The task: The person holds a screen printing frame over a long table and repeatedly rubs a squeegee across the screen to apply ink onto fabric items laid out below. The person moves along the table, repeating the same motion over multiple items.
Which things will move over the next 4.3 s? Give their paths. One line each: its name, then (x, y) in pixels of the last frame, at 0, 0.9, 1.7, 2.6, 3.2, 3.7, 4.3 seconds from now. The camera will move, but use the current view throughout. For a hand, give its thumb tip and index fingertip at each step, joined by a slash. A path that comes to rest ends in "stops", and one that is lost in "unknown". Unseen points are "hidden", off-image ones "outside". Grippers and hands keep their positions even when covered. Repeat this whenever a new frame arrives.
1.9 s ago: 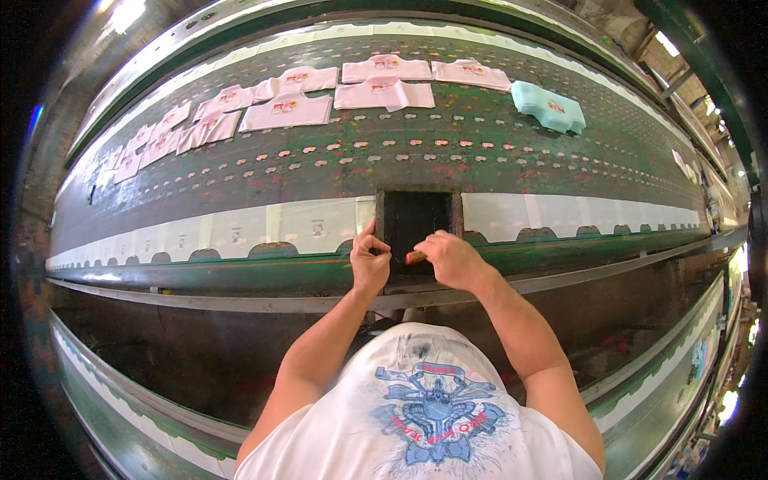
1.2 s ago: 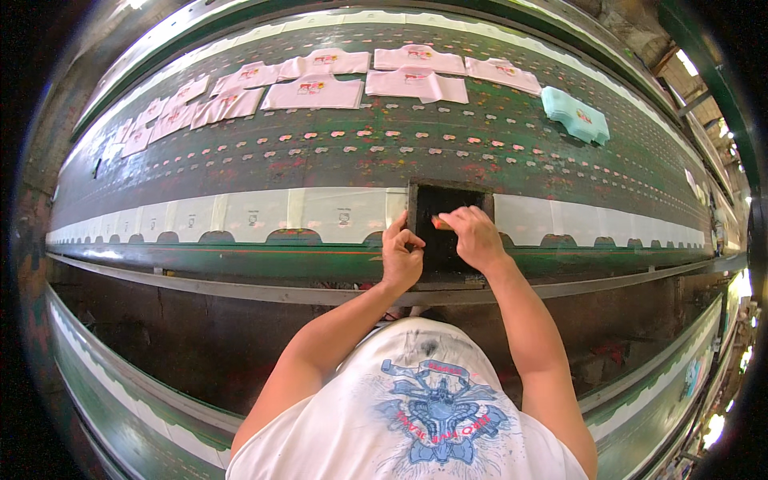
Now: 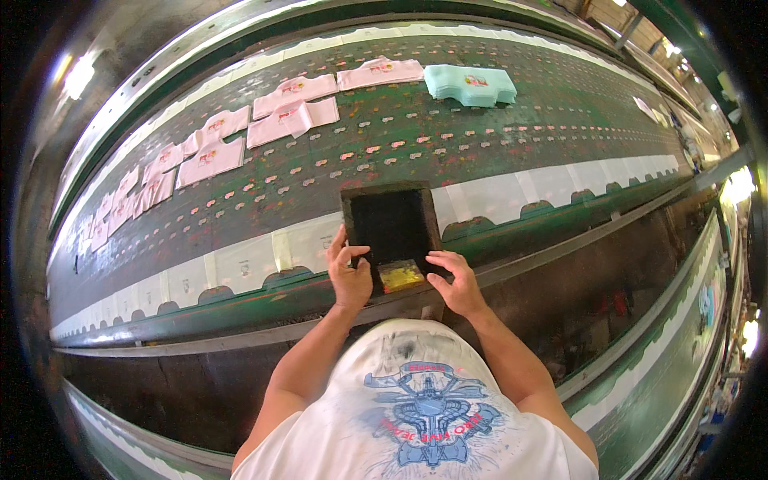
wooden screen printing frame with black ink: (391, 238) (419, 235) (427, 232) (421, 231) (476, 216) (502, 212) (500, 213)
small yellow-orange squeegee: (401, 276) (426, 268) (415, 204) (428, 270) (483, 253) (513, 243) (507, 218)
left hand: (361, 262)/(367, 250) (387, 255)/(385, 251) (396, 253)/(398, 250) (392, 257)/(394, 241) (446, 241)/(453, 229) (468, 237)/(471, 229) (475, 235)/(478, 228)
right hand: (429, 277)/(429, 258) (436, 286)/(425, 270) (425, 209)/(407, 204) (447, 266)/(446, 249) (510, 250)/(509, 234) (527, 253)/(524, 239) (515, 219)/(505, 217)

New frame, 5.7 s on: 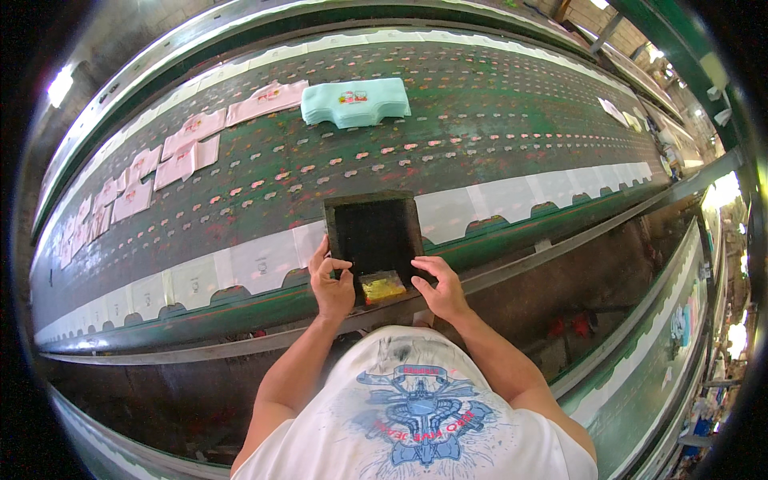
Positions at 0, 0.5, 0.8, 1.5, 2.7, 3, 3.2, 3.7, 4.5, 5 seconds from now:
wooden screen printing frame with black ink: (374, 247) (442, 233) (440, 233) (442, 231) (445, 231) (479, 219) (501, 214) (500, 215) (509, 214) (510, 215)
small yellow-orange squeegee: (383, 288) (449, 265) (455, 264) (444, 215) (455, 267) (487, 254) (509, 245) (528, 239) (508, 183) (522, 225)
left hand: (344, 271)/(348, 266) (408, 252)/(412, 246) (410, 252)/(411, 246) (414, 252)/(417, 250) (415, 256)/(419, 249) (452, 241)/(457, 236) (474, 234)/(479, 227) (478, 232)/(479, 226) (487, 232)/(491, 230) (488, 234)/(492, 231)
right hand: (413, 281)/(413, 263) (476, 264)/(476, 248) (464, 280)/(459, 263) (451, 218)/(437, 216) (475, 260)/(475, 243) (512, 249)/(510, 236) (533, 241)/(531, 228) (535, 250)/(533, 236) (514, 185)/(505, 178) (529, 229)/(516, 222)

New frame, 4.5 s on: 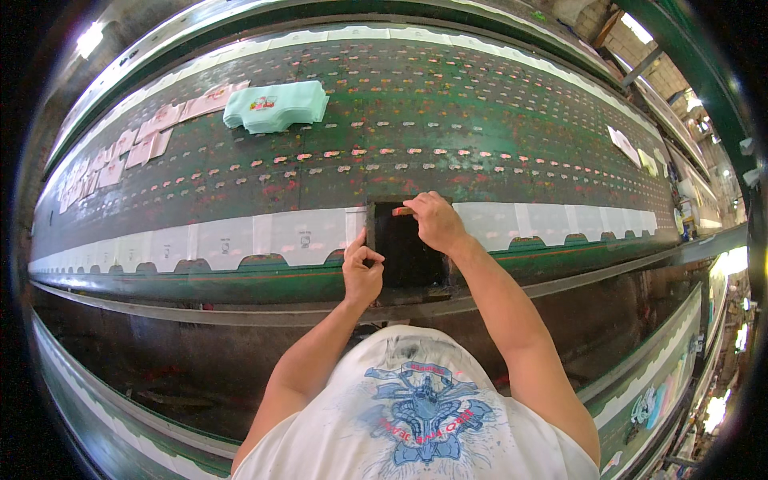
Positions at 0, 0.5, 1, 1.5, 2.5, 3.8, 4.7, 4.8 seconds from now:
wooden screen printing frame with black ink: (409, 247) (410, 249) (408, 246) (457, 241) (486, 240) (486, 242) (551, 239) (552, 236)
small yellow-orange squeegee: (410, 210) (409, 265) (407, 285) (459, 280) (499, 267) (501, 276) (560, 266) (560, 266)
left hand: (376, 263)/(378, 262) (376, 265)/(379, 263) (375, 265)/(378, 261) (424, 259)/(430, 254) (455, 256)/(458, 253) (458, 256)/(462, 253) (517, 251)/(520, 248) (516, 249)/(518, 245)
right hand: (418, 214)/(407, 204) (419, 272)/(401, 260) (422, 291)/(424, 271) (486, 286)/(489, 268) (504, 271)/(494, 264) (503, 286)/(505, 266) (578, 273)/(580, 260) (579, 273)/(581, 260)

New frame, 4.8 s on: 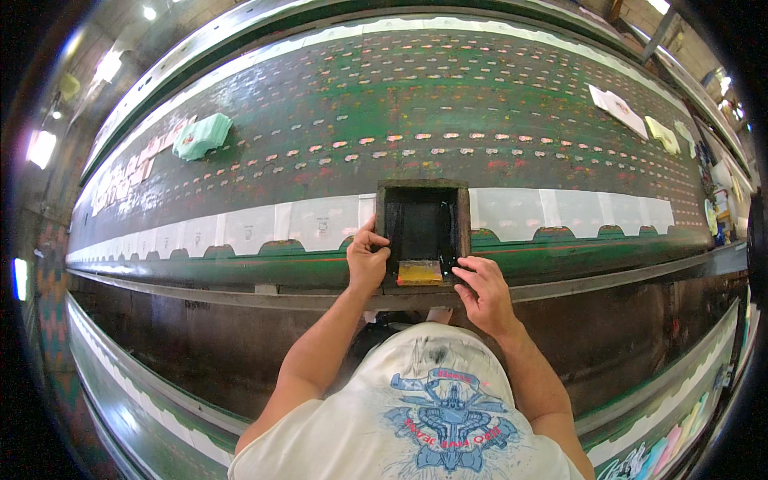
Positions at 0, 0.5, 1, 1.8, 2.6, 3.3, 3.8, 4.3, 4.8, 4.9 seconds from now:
wooden screen printing frame with black ink: (422, 234) (426, 233) (432, 235) (425, 234) (511, 228) (505, 231) (515, 230) stops
small yellow-orange squeegee: (420, 274) (422, 267) (426, 199) (419, 274) (512, 268) (516, 266) (515, 199) (517, 240) (516, 266) (514, 267)
left hand: (386, 250)/(382, 245) (389, 251)/(390, 248) (395, 252)/(396, 251) (389, 251)/(392, 249) (472, 246)/(474, 242) (472, 247)/(474, 243) (479, 241)/(482, 221) (479, 239)/(482, 222) (477, 250)/(484, 227) (476, 249)/(486, 232)
right hand: (457, 288)/(456, 269) (435, 276)/(420, 263) (437, 203)/(423, 192) (423, 291)/(419, 270) (542, 276)/(546, 258) (520, 279)/(511, 265) (525, 201)/(513, 192) (525, 246)/(509, 234) (530, 271)/(534, 252) (544, 267)/(548, 251)

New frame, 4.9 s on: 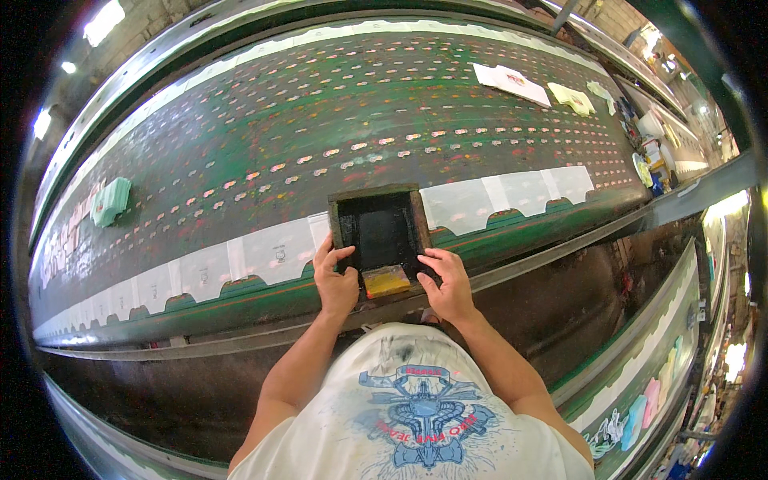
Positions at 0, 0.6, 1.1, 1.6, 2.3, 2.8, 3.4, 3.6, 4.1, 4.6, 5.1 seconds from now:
wooden screen printing frame with black ink: (380, 241) (456, 223) (460, 224) (466, 220) (469, 220) (474, 215) (525, 207) (519, 209) (526, 207) stops
small yellow-orange squeegee: (386, 282) (463, 260) (474, 257) (469, 216) (479, 245) (482, 258) (535, 237) (536, 237) (540, 229) (525, 178) (543, 231)
left hand: (348, 270)/(353, 250) (423, 250)/(429, 235) (431, 250)/(433, 237) (438, 246)/(442, 239) (443, 247)/(447, 244) (444, 245)/(448, 242) (495, 228)/(498, 224) (496, 229)/(498, 225) (503, 227)/(507, 225) stops
right hand: (420, 276)/(422, 258) (494, 256)/(494, 240) (481, 271)/(473, 254) (479, 220)/(465, 222) (486, 249)/(470, 240) (492, 265)/(478, 252) (541, 245)/(534, 233) (540, 249)/(535, 232) (547, 232)/(538, 227) (534, 181)/(521, 175) (549, 236)/(537, 226)

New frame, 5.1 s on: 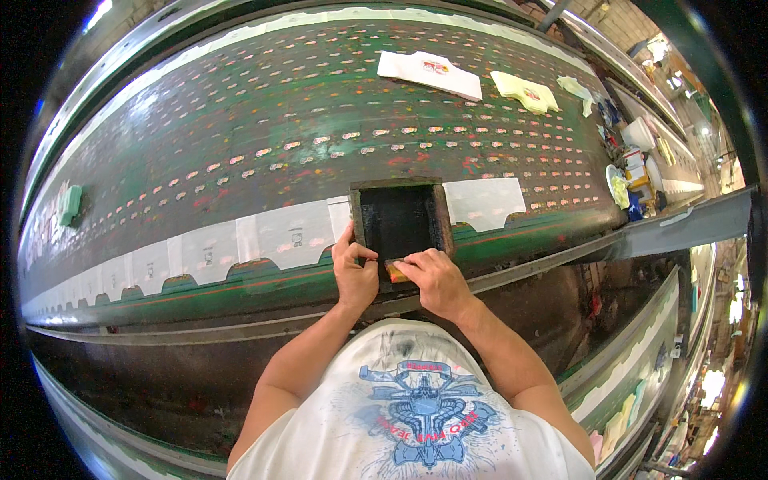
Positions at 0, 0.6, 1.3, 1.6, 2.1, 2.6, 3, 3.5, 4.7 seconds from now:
wooden screen printing frame with black ink: (401, 234) (444, 219) (481, 219) (482, 220) (484, 221) (481, 223) (476, 218) (495, 214) (623, 346)
small yellow-orange squeegee: (407, 270) (450, 261) (498, 251) (498, 253) (485, 186) (493, 233) (493, 254) (500, 252) (609, 350)
left hand: (369, 258)/(371, 258) (413, 244)/(418, 243) (451, 241)/(455, 238) (452, 241)/(456, 239) (454, 242)/(459, 239) (451, 244)/(457, 242) (449, 243)/(453, 242) (457, 239)/(461, 236) (615, 325)/(623, 319)
right hand: (418, 277)/(399, 263) (463, 269)/(457, 255) (505, 257)/(500, 247) (505, 259)/(496, 250) (493, 189)/(483, 184) (502, 237)/(488, 228) (494, 275)/(491, 251) (525, 284)/(530, 268) (608, 378)/(610, 377)

